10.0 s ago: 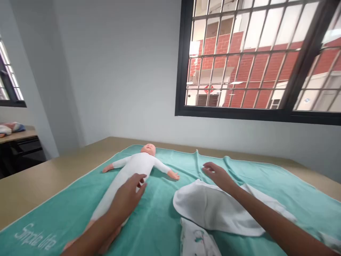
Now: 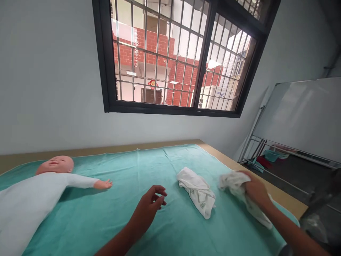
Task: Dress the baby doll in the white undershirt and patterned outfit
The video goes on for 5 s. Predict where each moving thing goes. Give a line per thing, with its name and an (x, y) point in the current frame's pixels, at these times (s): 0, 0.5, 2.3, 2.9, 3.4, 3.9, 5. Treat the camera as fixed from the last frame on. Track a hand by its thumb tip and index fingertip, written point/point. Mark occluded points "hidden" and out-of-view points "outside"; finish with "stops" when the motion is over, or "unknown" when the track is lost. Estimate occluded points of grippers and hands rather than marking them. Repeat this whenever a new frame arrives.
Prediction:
white baby shirt with printed sleeves: (196, 191) (196, 190) (127, 205) (127, 174) (142, 168) (144, 167) (140, 204)
patterned baby outfit: (245, 193) (231, 189) stops
left hand: (163, 197)/(165, 193) (163, 205)/(164, 205) (129, 162)/(125, 161) (76, 148)/(69, 145) (101, 152)/(101, 150) (112, 155)/(114, 152) (130, 179)/(130, 182)
right hand: (245, 184)/(238, 173) (202, 183)/(206, 189) (136, 186)/(147, 186) (177, 139)/(175, 146) (188, 131)/(182, 126) (184, 132)/(182, 117) (135, 188)/(128, 198)

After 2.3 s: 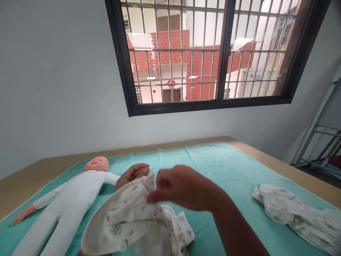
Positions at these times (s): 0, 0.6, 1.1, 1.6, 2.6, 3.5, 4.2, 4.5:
white baby shirt with printed sleeves: (139, 220) (138, 183) (152, 177) (155, 176) (156, 217) (152, 194) (163, 219) (163, 212)
left hand: (145, 166)/(142, 164) (94, 154)/(90, 151) (116, 156)/(118, 154) (128, 159)/(131, 155) (150, 182)/(150, 185) (111, 155)/(113, 157) unknown
right hand: (149, 197)/(163, 195) (196, 139)/(194, 147) (210, 128)/(202, 122) (204, 130)/(201, 111) (148, 199)/(142, 209) (183, 155)/(191, 163) (184, 189)/(185, 190) (180, 176)/(180, 181)

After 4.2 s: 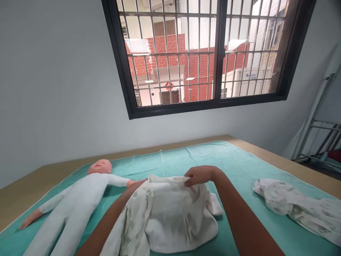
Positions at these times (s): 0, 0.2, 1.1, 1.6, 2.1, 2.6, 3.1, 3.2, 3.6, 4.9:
white baby shirt with printed sleeves: (168, 213) (167, 209) (174, 192) (177, 189) (178, 189) (177, 189) (176, 187) (178, 188) (175, 188) (180, 192)
right hand: (186, 186)/(188, 187) (182, 174)/(182, 179) unknown

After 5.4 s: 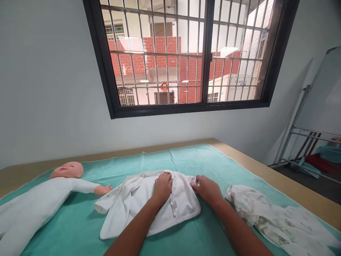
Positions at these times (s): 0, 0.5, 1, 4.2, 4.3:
baby doll: (38, 203) (38, 203) (38, 203) hidden (161, 191)
white baby shirt with printed sleeves: (152, 203) (152, 202) (150, 202) (133, 209) (133, 209)
left hand: (171, 181)/(174, 176) (168, 181)/(173, 173) (174, 183)/(176, 178) (117, 196)/(122, 196) (108, 193)/(112, 194)
right hand: (195, 183)/(199, 186) (196, 175)/(198, 179) (185, 183)/(189, 181) unknown

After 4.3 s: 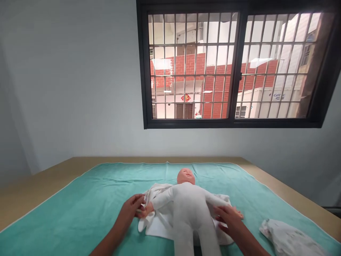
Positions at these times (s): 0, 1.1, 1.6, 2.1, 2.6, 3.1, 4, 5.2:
baby doll: (189, 204) (193, 201) (189, 201) (186, 203) (184, 205) (181, 201) (182, 204) (171, 199)
white baby shirt with printed sleeves: (164, 215) (163, 212) (164, 208) (162, 199) (169, 214) (170, 201) (181, 209) (197, 212)
left hand: (146, 195)/(147, 196) (161, 191)/(162, 194) (166, 180)/(168, 182) (183, 183)/(183, 188) (186, 206)/(189, 202) (172, 216)/(165, 224) (207, 201)/(211, 198) (196, 197)/(197, 196)
right hand: (212, 204)/(214, 209) (164, 192)/(163, 188) (198, 202)/(205, 193) unknown

